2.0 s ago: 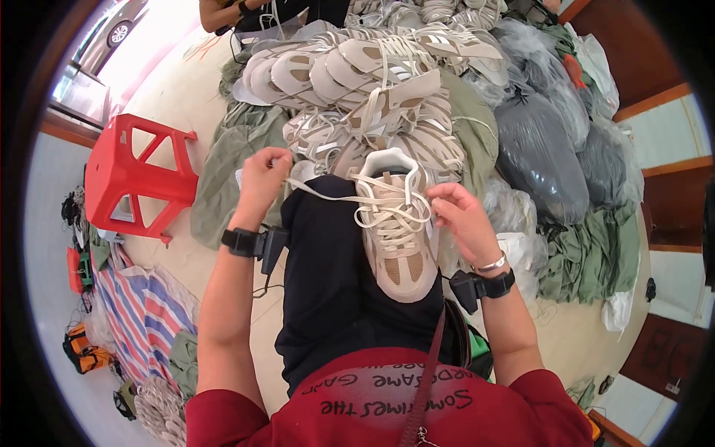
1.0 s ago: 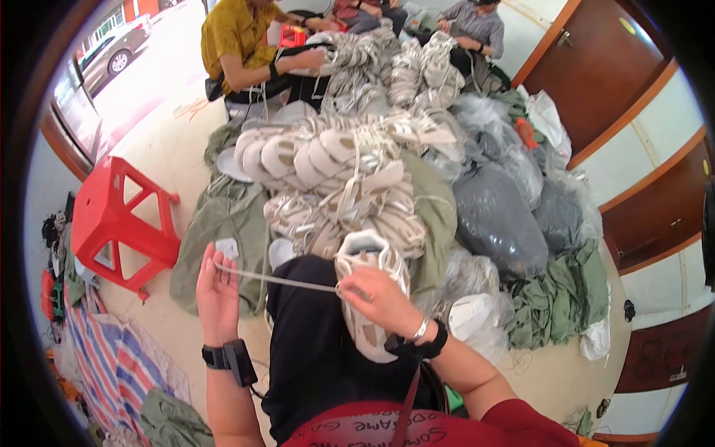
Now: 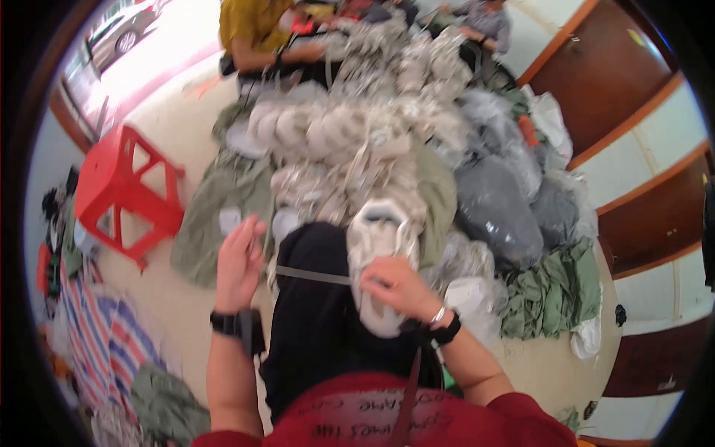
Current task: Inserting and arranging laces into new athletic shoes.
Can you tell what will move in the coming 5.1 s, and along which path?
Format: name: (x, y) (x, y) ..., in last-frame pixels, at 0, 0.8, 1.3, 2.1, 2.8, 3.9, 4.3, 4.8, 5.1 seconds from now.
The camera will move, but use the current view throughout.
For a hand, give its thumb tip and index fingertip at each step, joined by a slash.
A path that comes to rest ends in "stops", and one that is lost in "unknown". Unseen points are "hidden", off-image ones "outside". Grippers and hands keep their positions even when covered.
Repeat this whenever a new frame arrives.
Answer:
cream flat shoelace: (318, 276) (365, 279) (367, 280) (334, 275) (344, 262) (343, 232) (376, 253) stops
left hand: (250, 224)/(258, 216) (365, 241)/(358, 244) (365, 248)/(360, 244) (358, 239)/(351, 235) (357, 185)/(351, 185) (271, 167)/(270, 173) (337, 264)/(355, 236) (345, 265)/(349, 257) (351, 280)/(352, 272)
right hand: (368, 285)/(370, 281) (375, 284)/(377, 279) (374, 285)/(376, 279) (365, 276)/(368, 274) (366, 280)/(365, 279) (360, 266)/(357, 254) (425, 262)/(418, 244) (405, 271)/(405, 262) (405, 276)/(405, 269)

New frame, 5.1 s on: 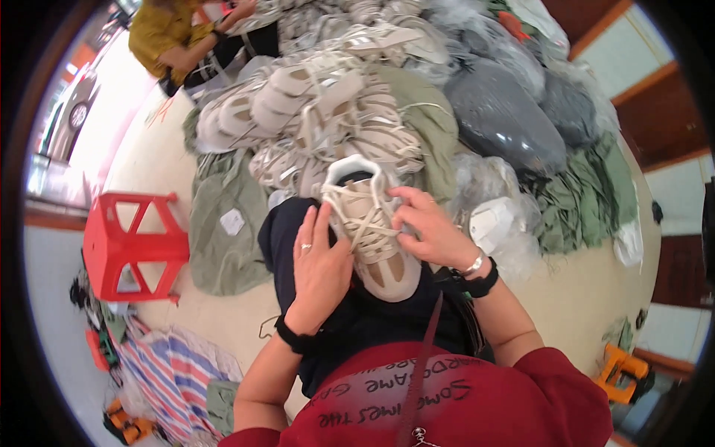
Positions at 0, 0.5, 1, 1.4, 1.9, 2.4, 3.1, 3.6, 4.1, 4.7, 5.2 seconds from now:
beige sneaker upper: (372, 229) (379, 224) (374, 216) (355, 205) (351, 187) (377, 218) (376, 220) (446, 213) (458, 216) (414, 212) (406, 218)
beige sneaker upper: (330, 110) (330, 110) (330, 110) (330, 110) (330, 110) (330, 110) (330, 110) (330, 110) (330, 110) (275, 129) (221, 250)
cream flat shoelace: (366, 223) (369, 218) (355, 207) (335, 190) (357, 202) (375, 212) (381, 203) (463, 195) (477, 194) (422, 193) (428, 206)
cream flat shoelace: hidden hidden hidden hidden hidden hidden hidden hidden hidden (286, 131) (225, 206)
left hand: (346, 256)/(345, 248) (345, 275)/(342, 235) (385, 306)/(396, 259) (356, 263)/(350, 217) (319, 226)/(308, 183) (390, 301)/(407, 276) (403, 303)/(415, 284) (353, 296)/(359, 277) (295, 154)/(289, 103) (246, 134)/(247, 131) (157, 274)/(152, 247)
right hand: (405, 235)/(402, 227) (417, 244)/(413, 220) (403, 260)/(407, 226) (394, 249)/(398, 214) (394, 247)/(395, 215) (427, 229)/(425, 208) (404, 230)/(399, 202) (462, 219)/(475, 193) (483, 212)/(496, 191) (420, 238)/(418, 205) (381, 255)/(370, 212)

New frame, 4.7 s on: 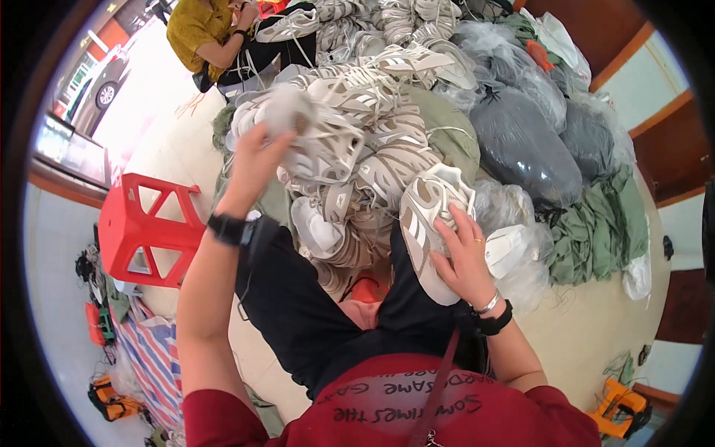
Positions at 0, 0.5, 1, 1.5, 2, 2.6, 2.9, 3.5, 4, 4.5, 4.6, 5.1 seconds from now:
beige sneaker upper: (436, 229) (430, 231) (430, 231) (430, 231) (430, 231) (430, 231) (430, 231) (430, 231) (431, 263) (390, 219) (383, 211) (387, 239)
beige sneaker upper: (313, 136) (248, 241) (336, 238) (325, 280) (335, 270) (334, 272) (263, 245) (363, 167) (388, 190) (427, 204) (451, 192) (421, 197)
cream flat shoelace: (324, 140) (259, 199) (367, 240) (359, 271) (387, 283) (399, 289) (383, 241) (486, 129) (423, 174) (443, 219) (474, 212) (440, 195)
left hand: (286, 136)/(286, 134) (182, 252)/(180, 226) (327, 309)/(308, 274) (302, 351)/(324, 292) (306, 281)/(295, 263) (315, 259)/(323, 257) (239, 249)/(239, 235) (364, 186)/(353, 161) (412, 221)/(410, 205) (451, 245)/(450, 219) (459, 250)/(461, 218) (421, 307)/(435, 286)
right hand: (439, 256)/(440, 223) (403, 264)/(396, 224) (382, 263)/(368, 239) (366, 284)/(355, 272) (413, 304)/(403, 305) (434, 314)/(416, 313) (496, 259)/(484, 259) (590, 176)/(596, 154) (424, 302)/(428, 242) (476, 212)/(454, 206) (484, 194)/(463, 185) (450, 181)/(437, 176)

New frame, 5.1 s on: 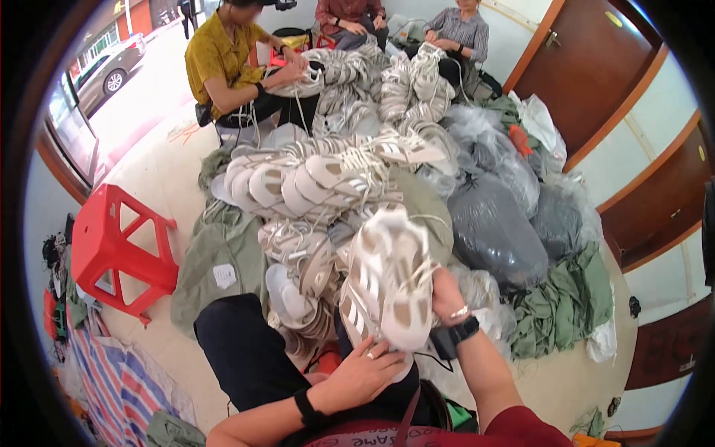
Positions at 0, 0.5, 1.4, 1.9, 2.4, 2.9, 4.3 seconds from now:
beige sneaker upper: (397, 279) (379, 312) (358, 315) stops
cream flat shoelace: (416, 279) (401, 305) (378, 318) (366, 322) (364, 323) (366, 318) (404, 360)
left hand: (391, 382)/(406, 364) (361, 387)/(369, 377) (352, 388)/(378, 362) (340, 339)/(345, 332) (352, 334)/(347, 330) (343, 332)/(342, 326) (219, 382)/(251, 382)
right hand: (426, 267)/(414, 261) (414, 292)/(412, 278) (401, 314)/(399, 296) (382, 335)/(380, 327) (377, 332)/(380, 327) (393, 332)/(393, 319) (575, 306)/(562, 308)

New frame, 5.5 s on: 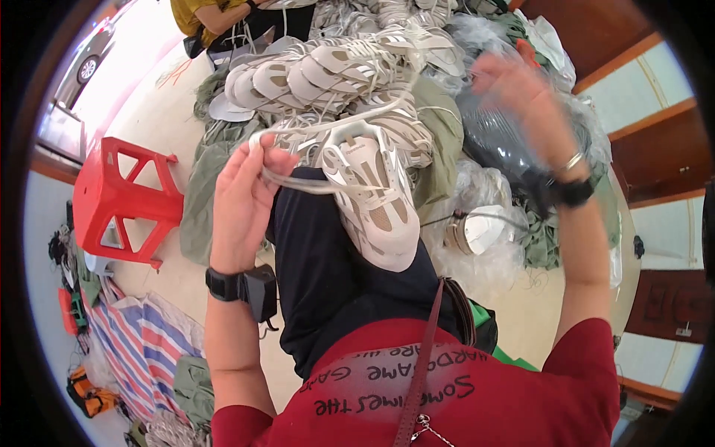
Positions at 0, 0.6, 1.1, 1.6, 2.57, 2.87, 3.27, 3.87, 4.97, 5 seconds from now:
cream flat shoelace: (307, 179) (316, 149) (315, 139) (351, 125) (348, 162) (363, 161) (406, 155) (439, 181) (325, 212) (325, 213)
left hand: (252, 150)/(272, 139) (263, 95)/(284, 86) (267, 83)/(292, 71) (330, 68)/(346, 56) (355, 192)/(363, 193) (349, 169)/(361, 167) (363, 173)/(376, 155) (371, 184)/(371, 182) (167, 252)/(167, 251) (170, 251)/(169, 246)
right hand: (505, 97)/(490, 78) (395, 264)/(381, 248) (401, 211)/(393, 201) (367, 188)/(366, 192) (388, 115)/(384, 112) (388, 192)/(381, 188) (443, 142)/(428, 151) (502, 163)/(498, 168) (412, 207)/(413, 202) (413, 208)/(413, 203)

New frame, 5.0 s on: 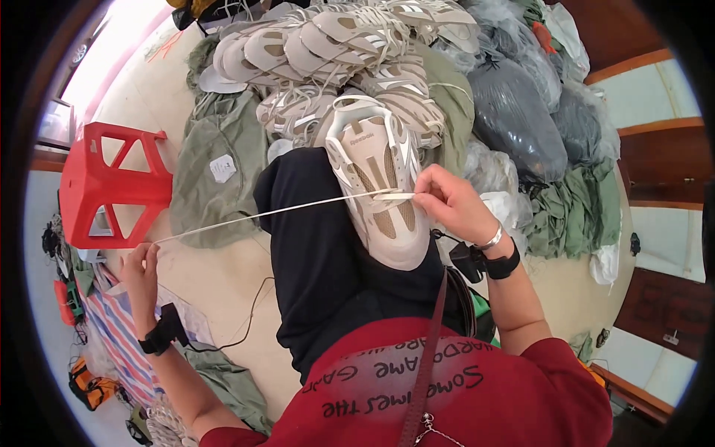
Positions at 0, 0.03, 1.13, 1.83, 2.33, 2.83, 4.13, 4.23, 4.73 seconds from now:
beige sneaker upper: (378, 184) (377, 185) (378, 177) (382, 178) (378, 184) (386, 171) (378, 176) stops
cream flat shoelace: (324, 201) (324, 203) (418, 183) (450, 188) (404, 147) (399, 158) (307, 203) (308, 203) (312, 200)
left hand: (154, 248)/(154, 245) (157, 246)/(155, 240) (343, 189)/(334, 189) (398, 206)/(400, 194) (387, 190)/(383, 186) (391, 172)/(377, 175) (408, 185)/(398, 187) stops
right hand: (421, 200)/(423, 194) (422, 201)/(423, 195) (469, 182)/(471, 178) (495, 191)/(497, 183) (470, 189)/(479, 153) (389, 265)/(392, 235) (486, 268)/(496, 256) (490, 289)/(503, 279) (471, 329)/(487, 333)

